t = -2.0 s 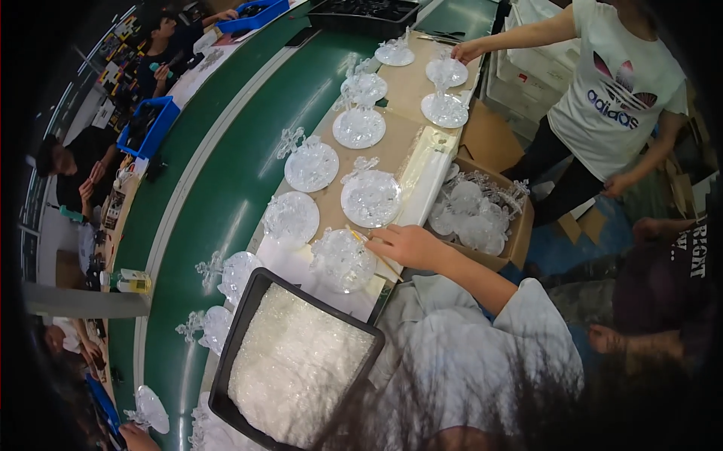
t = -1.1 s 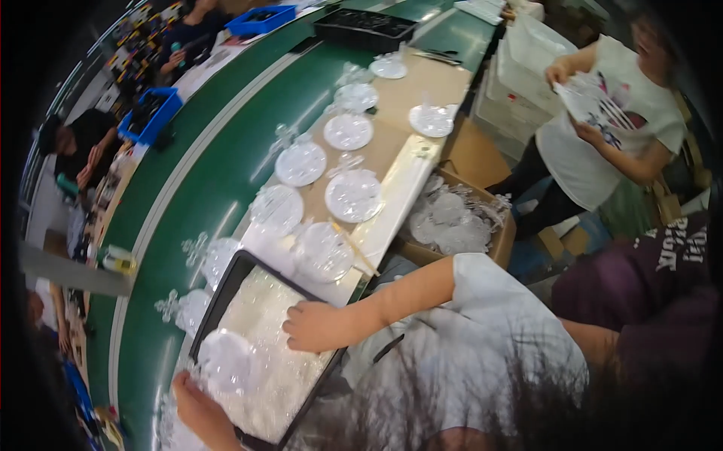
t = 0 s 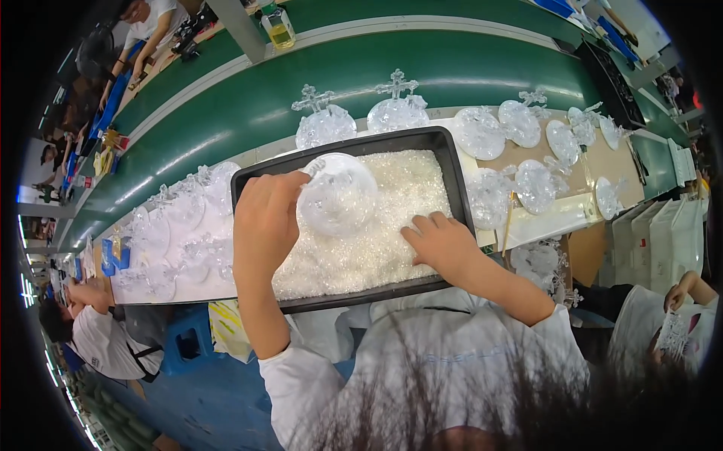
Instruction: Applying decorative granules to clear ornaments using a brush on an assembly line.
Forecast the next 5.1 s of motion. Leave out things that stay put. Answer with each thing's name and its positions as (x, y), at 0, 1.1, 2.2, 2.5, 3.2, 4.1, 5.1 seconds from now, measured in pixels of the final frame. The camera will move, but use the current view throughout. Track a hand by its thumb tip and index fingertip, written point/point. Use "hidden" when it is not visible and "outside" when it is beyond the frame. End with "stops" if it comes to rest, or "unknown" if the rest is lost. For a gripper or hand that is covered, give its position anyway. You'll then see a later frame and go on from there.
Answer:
clear cross ornament with round base: (334, 195) (330, 188) (323, 200) (333, 205) (331, 215) (332, 218) hidden
left hand: (293, 192)/(303, 180) (309, 228)/(318, 212) (291, 261)/(314, 232) (307, 269)/(333, 243) (287, 254)/(286, 230) (303, 254)/(304, 242) (365, 128)/(369, 114)
right hand: (418, 260)/(411, 234) (422, 254)/(407, 234) (409, 241)/(392, 219) (381, 231)/(360, 173) (421, 255)/(410, 240) (388, 184)/(366, 167) (341, 191)/(320, 176)

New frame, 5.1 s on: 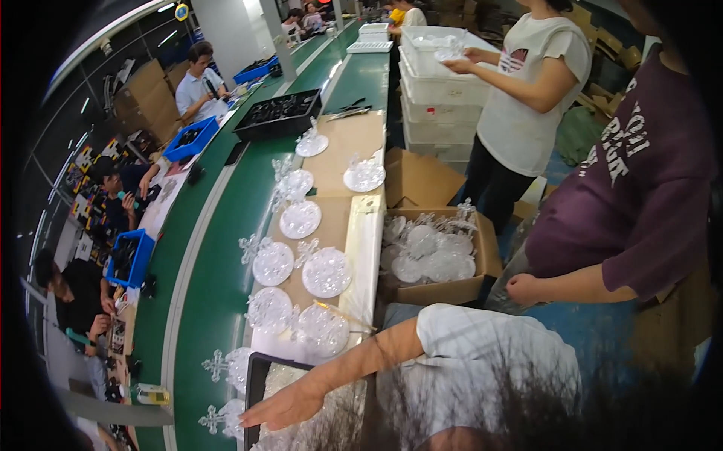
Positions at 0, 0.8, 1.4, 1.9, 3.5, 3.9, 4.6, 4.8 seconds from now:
left hand: (243, 402)/(233, 394) (260, 449)/(259, 443) outside outside outside outside outside outside
right hand: (288, 434)/(273, 441) (281, 448)/outside outside outside outside (272, 449)/(229, 448) (276, 431)/(247, 427) (273, 410)/(261, 415)

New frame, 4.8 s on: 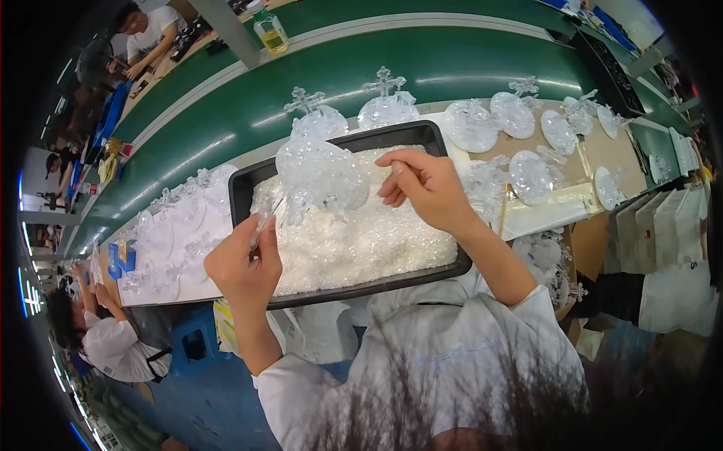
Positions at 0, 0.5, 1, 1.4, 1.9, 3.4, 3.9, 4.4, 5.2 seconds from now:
clear cross ornament with round base: (313, 180) (171, 232) (120, 321) (136, 310) hidden hidden hidden hidden hidden
clear cross ornament with round base: (609, 120) hidden hidden hidden hidden (608, 121) (629, 140) (414, 168) (351, 199)
thin wooden paintbrush: (504, 215) hidden hidden hidden hidden (558, 225) (609, 257) (545, 196) (460, 193)
left hand: (267, 220)/(257, 221) (130, 252)/(128, 254) (101, 320)/(102, 331) (118, 313)/(121, 321) (186, 199)/(183, 205) (617, 124)/(616, 99) (629, 130)/(627, 123) (393, 199)/(419, 185) (314, 240)/(329, 221)
right hand: (393, 174)/(373, 159) (389, 220)/(383, 213) (422, 216)/(416, 213) (446, 202)/(444, 203) (443, 206)/(442, 206) (540, 222)/(541, 223) (594, 248)/(590, 248) (512, 197)/(520, 194) (426, 201)/(429, 197)

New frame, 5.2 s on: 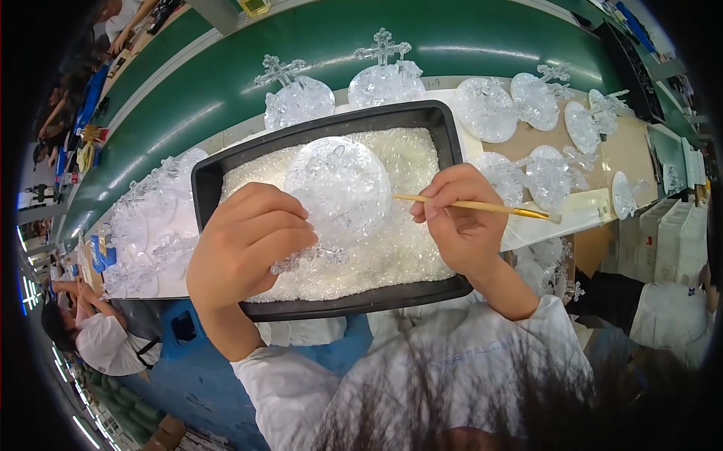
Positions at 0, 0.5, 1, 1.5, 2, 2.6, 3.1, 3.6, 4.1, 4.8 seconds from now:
clear cross ornament with round base: (334, 197) (337, 200) (343, 204) (344, 198) (348, 193) (358, 177) stops
thin wooden paintbrush: (477, 206) (477, 208) (478, 206) (468, 214) (463, 227) (451, 245) (461, 242) (439, 257) (425, 273) (413, 283)
left hand: (287, 256)/(303, 235) (293, 286)/(305, 242) (303, 280)/(314, 246) (303, 272)/(314, 241) (310, 264)/(317, 235) (324, 233)/(330, 213) (333, 221)/(324, 209) (342, 215)/(328, 199) (341, 203)/(333, 190) (332, 187)/(326, 179)
right hand: (430, 206)/(434, 203) (430, 208)/(434, 204) (432, 214)/(436, 212) (422, 229)/(423, 228) (416, 237)/(415, 237) (409, 246)/(405, 243) (419, 240)/(417, 237) (406, 247)/(400, 245) (400, 252)/(390, 254) (397, 262)/(387, 258)

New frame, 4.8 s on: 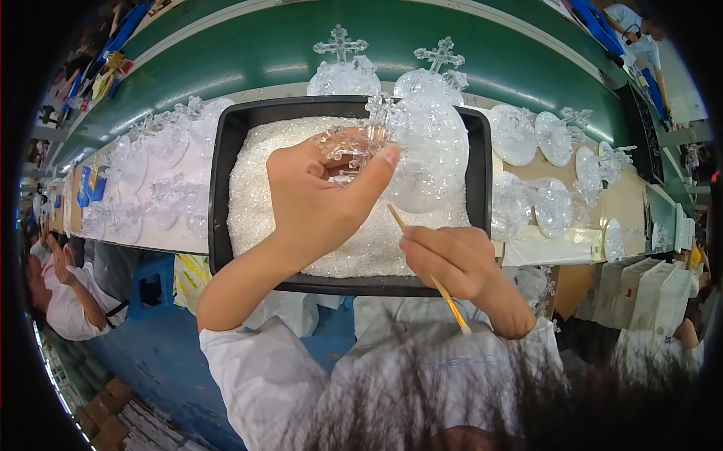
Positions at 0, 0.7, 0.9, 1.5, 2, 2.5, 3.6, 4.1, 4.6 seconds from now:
clear cross ornament with round base: (413, 152) (407, 147) (408, 150) (395, 170) (393, 190) (396, 189) stops
thin wooden paintbrush: (430, 271) (443, 268) (429, 263) (550, 165) (445, 110) (462, 109) (475, 124) (472, 126) (478, 130)
left hand: (388, 152)/(379, 145) (386, 153)/(380, 142) (390, 155)/(383, 144) (357, 248)/(379, 229) (355, 273)/(376, 248) (351, 273)/(371, 250) (349, 255)/(365, 238) stops
right hand: (416, 249)/(412, 241) (422, 243)/(421, 238) (418, 248)/(410, 240) (510, 152)/(518, 145) (399, 138)/(395, 129) (418, 133)/(414, 125) (431, 134)/(429, 128) (431, 138)/(428, 130) (435, 140)/(434, 136)

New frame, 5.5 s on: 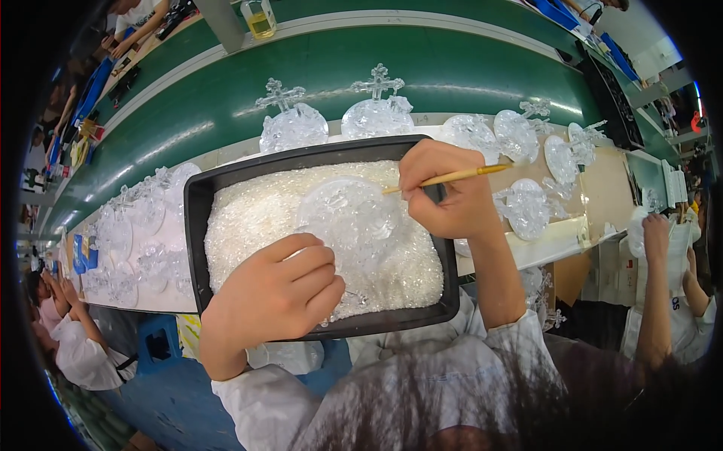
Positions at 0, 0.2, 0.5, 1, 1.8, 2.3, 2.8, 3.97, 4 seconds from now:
clear cross ornament with round base: (347, 228) (351, 227) (347, 228) (342, 219) (314, 218) (320, 222) (321, 219) (318, 212) (317, 212)
thin wooden paintbrush: (454, 176) (470, 188) (475, 202) (458, 211) (419, 141) (408, 150) (399, 167) (439, 192) (439, 194)
left hand: (320, 298)/(326, 283) (316, 298)/(332, 278) (311, 296)/(325, 274) (301, 275)/(315, 260) (264, 273)/(289, 256) (271, 286)/(295, 261) (270, 270)/(292, 250) stops
right hand: (417, 190)/(414, 190) (426, 193)/(423, 193) (427, 202)/(426, 204) (421, 222)/(417, 221) (385, 181)/(437, 100) (382, 190)/(395, 120) (379, 211)/(372, 162) (410, 192)/(398, 192) (410, 194)/(399, 194)

